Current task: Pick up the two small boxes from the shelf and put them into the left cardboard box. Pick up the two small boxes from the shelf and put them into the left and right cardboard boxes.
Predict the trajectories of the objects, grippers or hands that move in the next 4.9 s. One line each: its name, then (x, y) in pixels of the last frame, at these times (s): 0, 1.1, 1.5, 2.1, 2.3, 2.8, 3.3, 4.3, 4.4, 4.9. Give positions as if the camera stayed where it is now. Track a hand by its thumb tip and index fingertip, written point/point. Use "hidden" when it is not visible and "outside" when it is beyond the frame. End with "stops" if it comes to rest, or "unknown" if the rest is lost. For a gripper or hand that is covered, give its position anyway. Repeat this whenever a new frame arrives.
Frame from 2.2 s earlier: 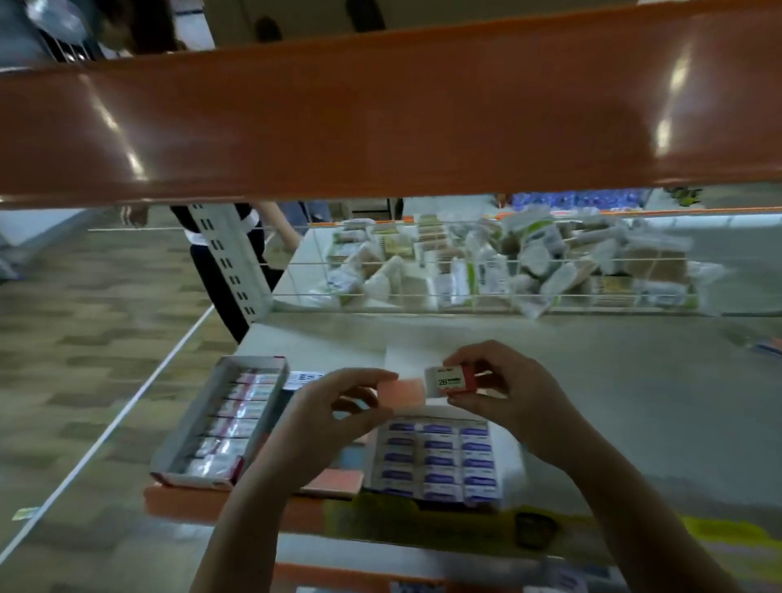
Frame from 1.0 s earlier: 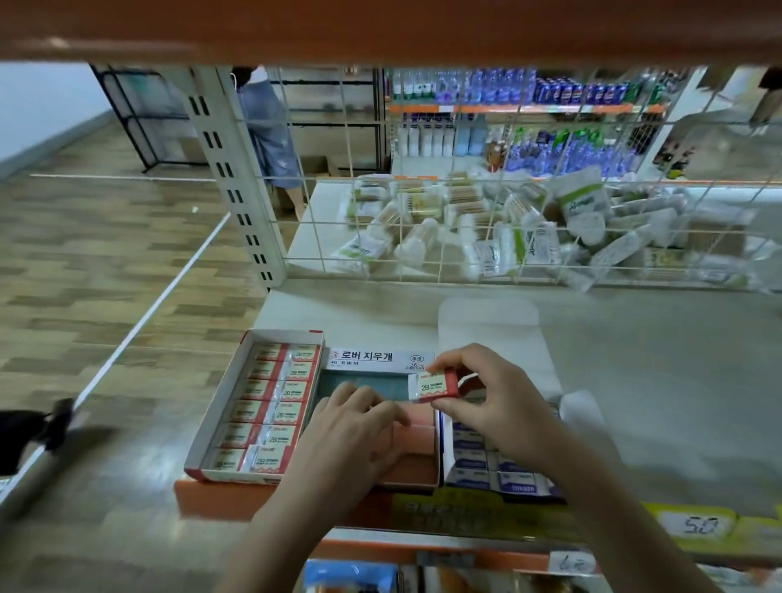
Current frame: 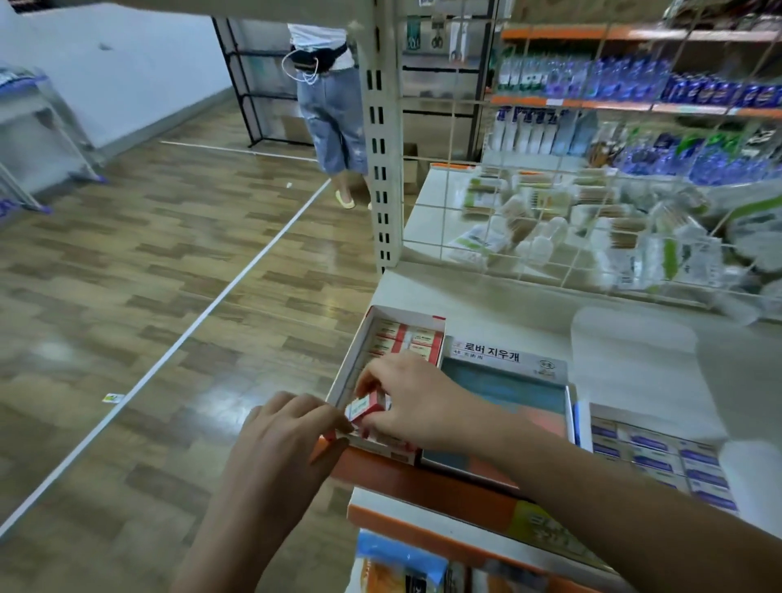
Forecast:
red and white boxed eraser: (365, 406) (348, 419) hidden hidden hidden hidden hidden hidden hidden hidden
left hand: (342, 453)/(344, 440) (341, 446)/(341, 434) (353, 420)/(354, 407) outside outside outside outside outside outside outside
right hand: (351, 409)/(354, 384) (336, 412)/(350, 402) (351, 397)/(355, 395) outside outside outside outside outside outside outside

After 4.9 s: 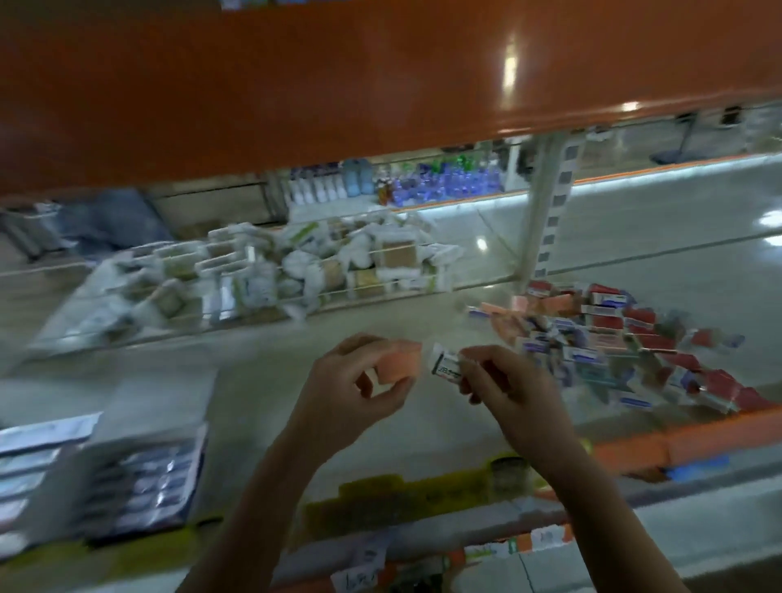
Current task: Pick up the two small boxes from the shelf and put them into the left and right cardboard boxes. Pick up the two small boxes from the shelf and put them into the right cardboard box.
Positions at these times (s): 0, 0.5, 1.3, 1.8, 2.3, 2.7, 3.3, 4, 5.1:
pink eraser: (398, 363) (135, 439) outside outside outside outside hidden hidden hidden
red and white boxed eraser: (447, 364) (200, 424) (5, 468) outside outside outside outside hidden hidden
left hand: (409, 376)/(416, 339) (174, 452)/(171, 410) outside/(7, 506) (15, 529)/(40, 501) (22, 516)/(38, 506) outside outside outside (512, 410)/(510, 396)
right hand: (461, 361)/(453, 361) (240, 411)/(217, 420) (52, 449)/(44, 462) (50, 445)/(35, 458) (39, 445)/(26, 455) outside outside outside (566, 437)/(575, 402)

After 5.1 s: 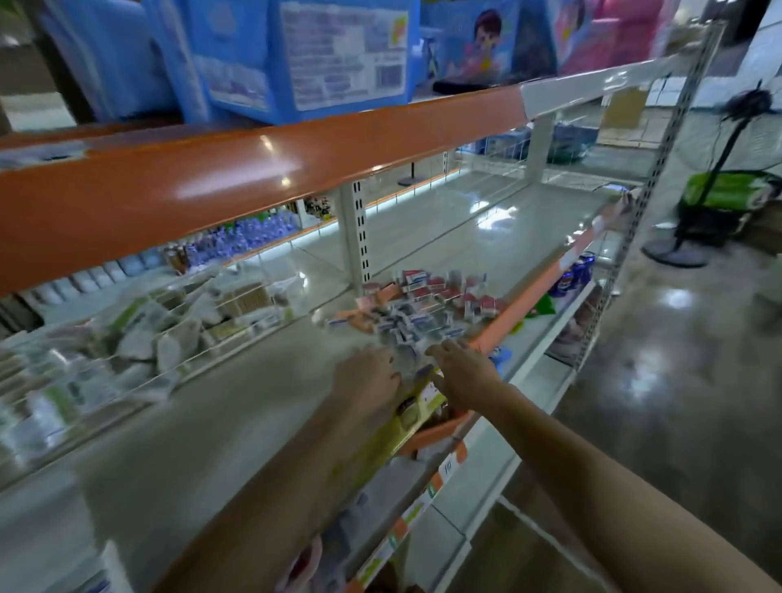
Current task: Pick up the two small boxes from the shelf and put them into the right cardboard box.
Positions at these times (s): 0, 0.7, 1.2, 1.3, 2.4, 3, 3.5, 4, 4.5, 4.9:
blue and white boxed eraser: hidden hidden (362, 347) (346, 365) outside outside outside outside stops
blue and white boxed eraser: hidden hidden (398, 319) (381, 331) outside outside outside outside stops
left hand: (393, 370)/(387, 363) (379, 328)/(374, 312) (355, 359)/(351, 348) (339, 381)/(333, 368) outside outside outside outside (71, 579)/(93, 553) (307, 416)/(306, 389)
right hand: (430, 369)/(426, 346) (417, 317)/(410, 307) (395, 327)/(389, 319) (379, 342)/(372, 333) outside outside outside outside (109, 526)/(89, 509) (318, 405)/(315, 371)

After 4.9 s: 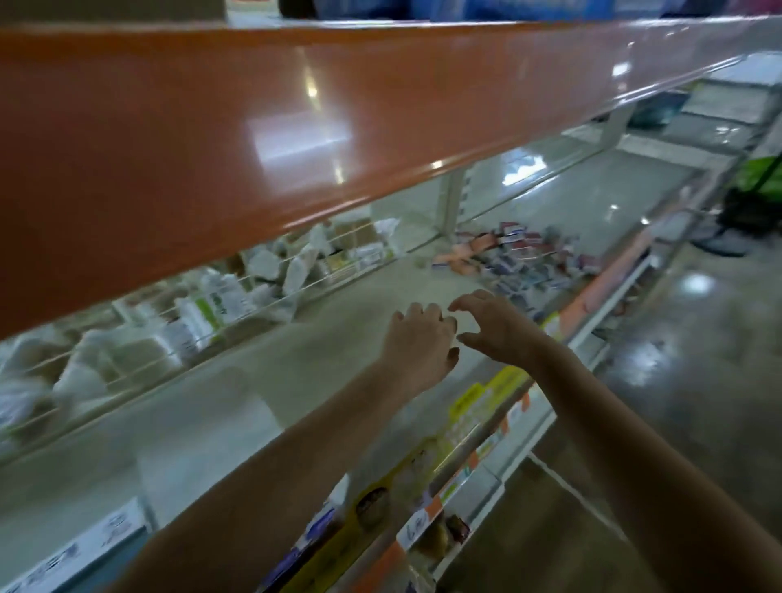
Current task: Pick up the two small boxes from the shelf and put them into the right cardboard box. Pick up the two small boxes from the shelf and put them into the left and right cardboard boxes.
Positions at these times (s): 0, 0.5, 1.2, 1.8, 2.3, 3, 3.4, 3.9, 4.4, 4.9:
blue and white boxed eraser: hidden hidden hidden (428, 321) (268, 477) outside outside stops
blue and white boxed eraser: hidden hidden (563, 278) (458, 301) (315, 436) (272, 504) (273, 510) (286, 502) (307, 502) (310, 502)
left hand: (458, 341)/(447, 318) (495, 295)/(498, 274) (503, 288)/(498, 281) (415, 332)/(407, 323) (256, 492)/(243, 473) (223, 572)/(218, 541) (236, 575)/(232, 539) (238, 564)/(238, 550) (241, 532)/(244, 512) (257, 495)/(263, 486)
right hand: (457, 334)/(448, 304) (558, 288)/(543, 273) (557, 283)/(553, 276) (455, 313)/(444, 301) (310, 449)/(289, 441) (273, 514)/(255, 519) (270, 523)/(259, 529) (279, 519)/(272, 517) (285, 502)/(282, 508) (282, 484)/(273, 487)

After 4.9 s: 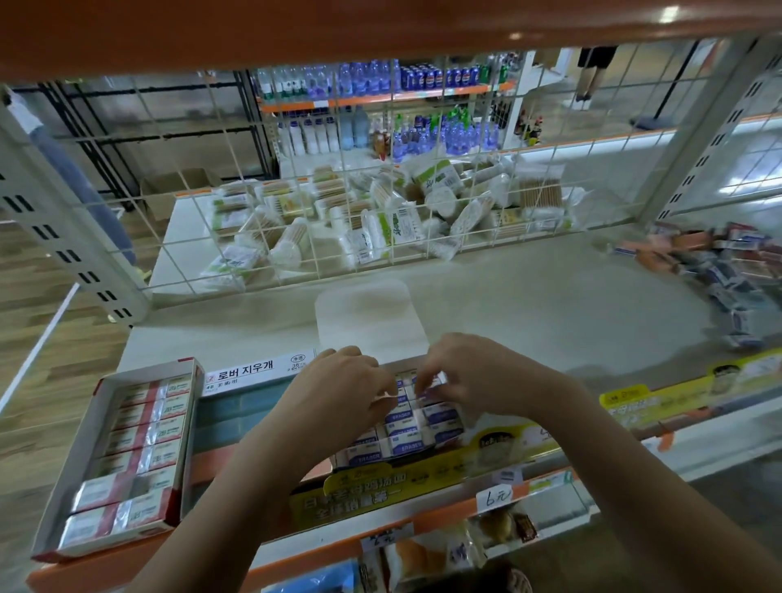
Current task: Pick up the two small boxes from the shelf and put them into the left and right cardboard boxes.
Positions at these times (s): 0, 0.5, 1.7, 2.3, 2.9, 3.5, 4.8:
blue and white boxed eraser: hidden hidden (717, 277) (756, 271) (588, 325) (391, 418) (370, 431)
red and white boxed eraser: hidden hidden outside outside (611, 306) (434, 355) (352, 368)
left hand: (405, 385)/(406, 382) (644, 302)/(645, 277) (711, 266)/(719, 259) (732, 278)/(755, 259) (562, 339)/(598, 311) (383, 412)/(388, 385) (376, 410)/(377, 382)
right hand: (421, 387)/(412, 388) (641, 319)/(640, 286) outside outside (607, 297)/(604, 303) (430, 344)/(422, 349) (340, 359)/(334, 362)

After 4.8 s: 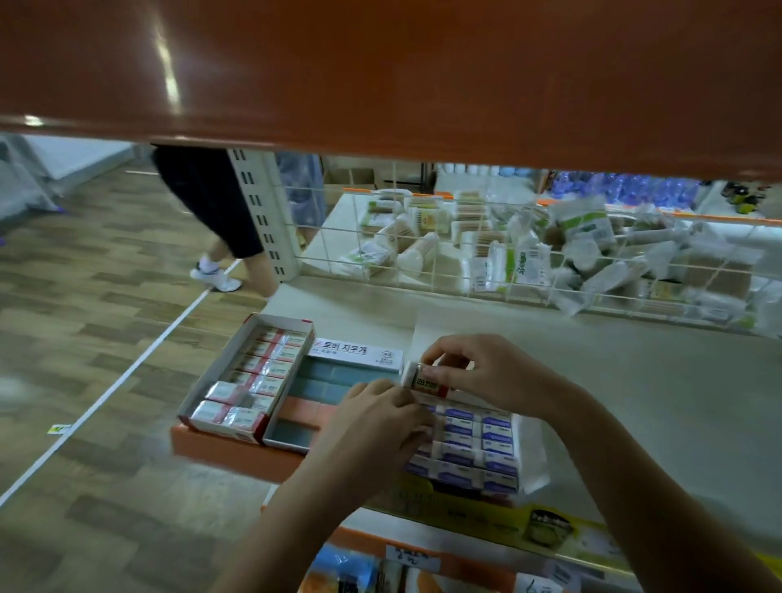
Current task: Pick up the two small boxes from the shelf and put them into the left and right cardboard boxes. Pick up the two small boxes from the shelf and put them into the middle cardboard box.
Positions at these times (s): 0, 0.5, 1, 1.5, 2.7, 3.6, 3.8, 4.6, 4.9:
red and white boxed eraser: (428, 381) (196, 373) (207, 398) hidden hidden hidden hidden hidden hidden
left hand: (436, 429)/(446, 404) (219, 468)/(228, 437) (224, 449)/(222, 435) (299, 339)/(300, 327) outside outside outside outside (731, 379)/(741, 398)
right hand: (420, 369)/(414, 370) (244, 365)/(248, 361) (250, 387)/(256, 386) (300, 352)/(293, 332) outside outside outside outside outside

